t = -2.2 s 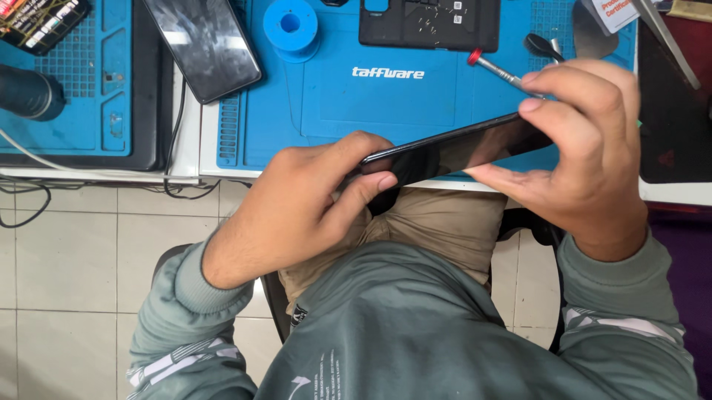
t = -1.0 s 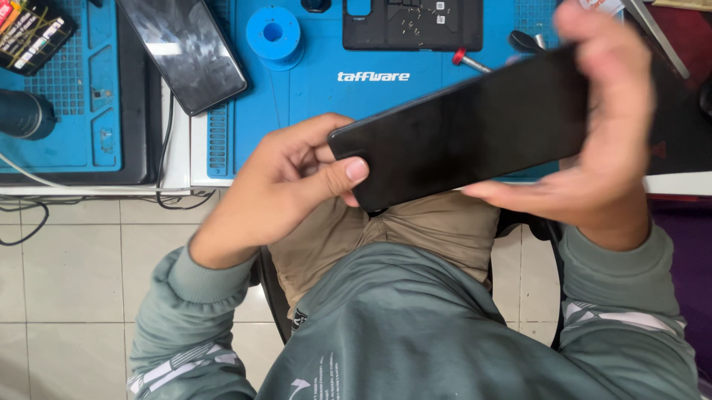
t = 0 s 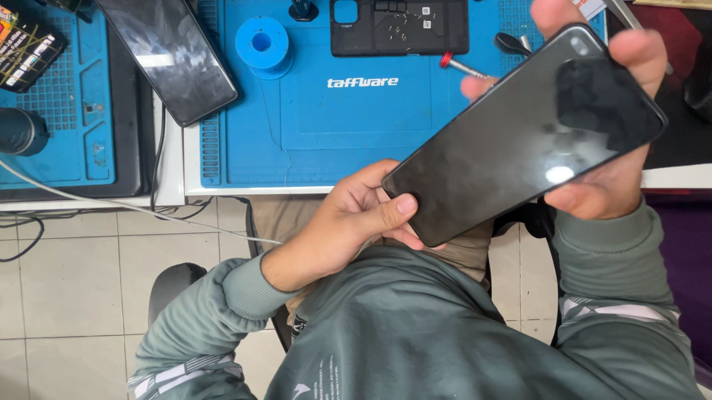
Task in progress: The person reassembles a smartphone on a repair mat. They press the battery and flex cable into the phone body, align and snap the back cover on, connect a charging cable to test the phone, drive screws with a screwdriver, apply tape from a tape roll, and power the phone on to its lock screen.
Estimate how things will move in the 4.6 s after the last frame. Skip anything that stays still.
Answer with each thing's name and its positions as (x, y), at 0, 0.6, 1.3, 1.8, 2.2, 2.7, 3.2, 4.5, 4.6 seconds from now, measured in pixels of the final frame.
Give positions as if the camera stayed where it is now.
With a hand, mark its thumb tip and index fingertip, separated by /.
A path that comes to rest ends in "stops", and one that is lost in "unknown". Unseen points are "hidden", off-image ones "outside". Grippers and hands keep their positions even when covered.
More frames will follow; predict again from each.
black smartphone with open back: (525, 138) (516, 139) (514, 134) (480, 122) (467, 147) (421, 112) (419, 127) (388, 130) (388, 130)
white charging cable: (172, 219) (189, 223) (187, 223) (157, 217) (170, 251) (164, 250) hidden (245, 155) (245, 155)
left hand: (405, 201)/(417, 161) (408, 199)/(432, 171) (411, 198)/(433, 167) (397, 207)/(406, 175) (414, 213)/(450, 152) (383, 179)/(437, 119) (372, 212)/(373, 103) (360, 19)/(355, 11) outside
right hand: (550, 196)/(623, 38) (544, 185)/outside (552, 187)/(618, 9) (535, 126)/(593, 40) (507, 128)/(542, 58) (473, 145)/(497, 42) (593, 93)/(607, 56) (588, 86)/(598, 57) (593, 67)/(604, 39)

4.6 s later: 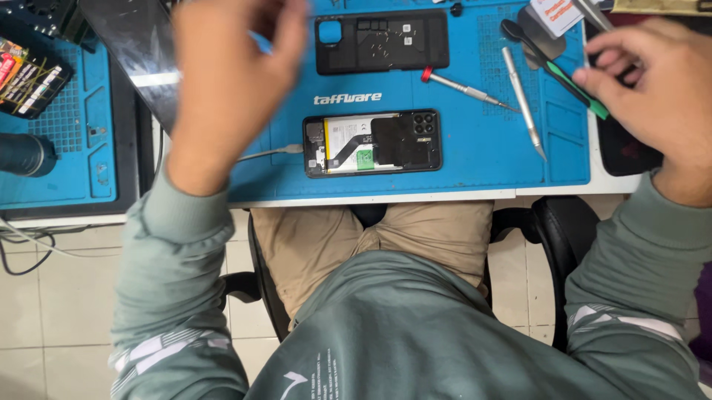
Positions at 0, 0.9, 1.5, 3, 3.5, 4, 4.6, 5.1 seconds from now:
silver screwdriver with red cap: (467, 90) (467, 90) (467, 90) (467, 90) (467, 90) (467, 90) (467, 90) (466, 67)
black syringe-like tube: hidden (389, 13) (414, 30) hidden hidden hidden hidden hidden
silver craft knife: (523, 102) (523, 102) (523, 102) (523, 102) (523, 102) (523, 102) (526, 82) (613, 41)
black computer mouse: (695, 84) (695, 84) (695, 84) hidden (695, 76) (647, 97) (706, 65) (706, 65)
left hand: (304, 16)/(293, 18) (386, 34)/outside (393, 49)/(414, 5) unknown
right hand: (576, 74)/(584, 48) (465, 26)/outside (458, 39)/outside unknown

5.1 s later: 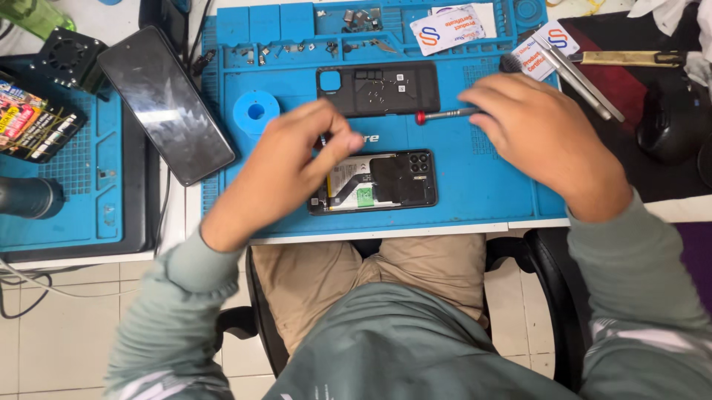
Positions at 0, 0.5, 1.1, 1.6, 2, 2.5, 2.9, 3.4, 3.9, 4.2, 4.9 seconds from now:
silver screwdriver with red cap: (456, 113) (449, 63) (476, 57) (480, 59) (483, 64) (454, 80) (441, 90) (442, 92) (430, 101) (415, 110) (439, 93)
left hand: (355, 143)/(337, 145) (345, 161)/(343, 136) (396, 116)/(403, 99) (392, 123)/(393, 97) (398, 124)/(389, 98) (401, 125)/(388, 103) (407, 125)/(393, 113) (405, 131)/(395, 101) (400, 136)/(392, 107) (394, 141)/(390, 118) (403, 156)/(404, 126)
right hand: (480, 121)/(474, 102) (460, 79)/(453, 67) (442, 97)/(548, 2) (444, 93)/(548, 7) (438, 103)/(543, 5) (454, 89)/(518, 24) (439, 106)/(483, 64) (443, 99)/(485, 63) (422, 122)/(442, 92) (404, 136)/(428, 83) (434, 109)/(435, 106)

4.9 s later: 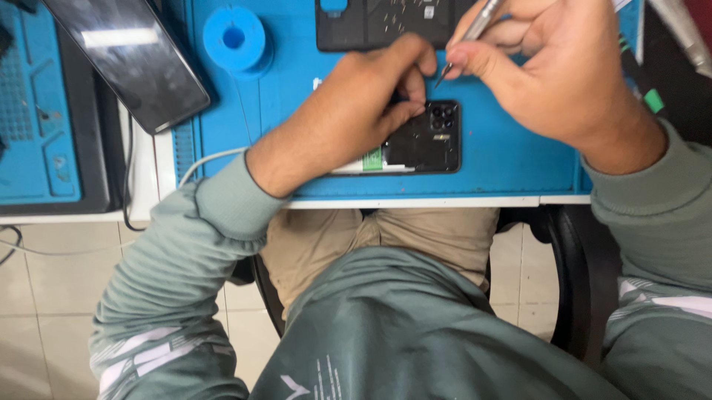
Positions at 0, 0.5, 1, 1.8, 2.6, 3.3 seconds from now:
silver screwdriver with red cap: (481, 22) (660, 40) outside (582, 44) (581, 39) (584, 32)
left hand: (421, 108)/(429, 68) (420, 66)/(407, 41) (425, 50)/(435, 17) (440, 85)/(447, 55) (437, 75)/(439, 43) (442, 83)/(442, 51)
right hand: (469, 45)/(472, 42) outside outside (512, 60)/outside (517, 65)/outside (516, 61)/outside

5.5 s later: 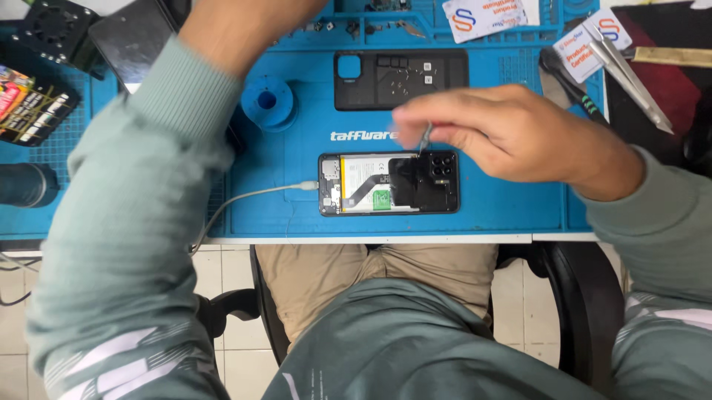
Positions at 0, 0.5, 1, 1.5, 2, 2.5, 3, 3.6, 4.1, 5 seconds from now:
silver screwdriver with red cap: (425, 136) (433, 141) (420, 154) (432, 145) (447, 126) (507, 24) (530, 4) (533, 6) (520, 28) (549, 50)
dark smartphone with smudged screen: (128, 44) (128, 44) (128, 44) (181, 85) (202, 78) (168, 67) stops
right hand: (429, 141)/(403, 118) (430, 166)/(418, 125) (426, 158)/(413, 135) (434, 153)/(421, 124) (451, 131)/(450, 82) (528, 17)/outside (526, 14)/outside (519, 21)/outside (492, 59)/outside (505, 76)/outside

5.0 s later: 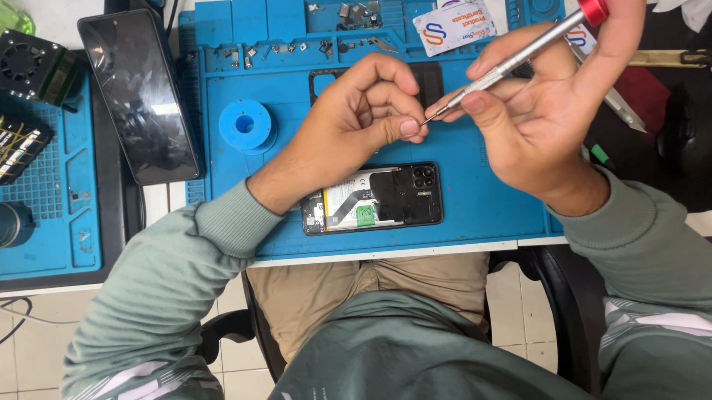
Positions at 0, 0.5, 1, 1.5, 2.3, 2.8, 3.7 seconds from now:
silver screwdriver with red cap: (517, 60) (506, 70) (497, 66) (446, 132) (408, 208) (418, 222) (413, 220)
left hand: (414, 122)/(412, 94) (415, 124)/(408, 93) (413, 123)/(409, 92) (404, 189)/(405, 149) (390, 216)/(412, 170) unknown
right hand: (476, 87)/outside (462, 99)/outside (453, 100)/outside (436, 165)/(466, 91) (410, 224)/(401, 190) (438, 219)/(431, 197) (419, 221)/(420, 203)

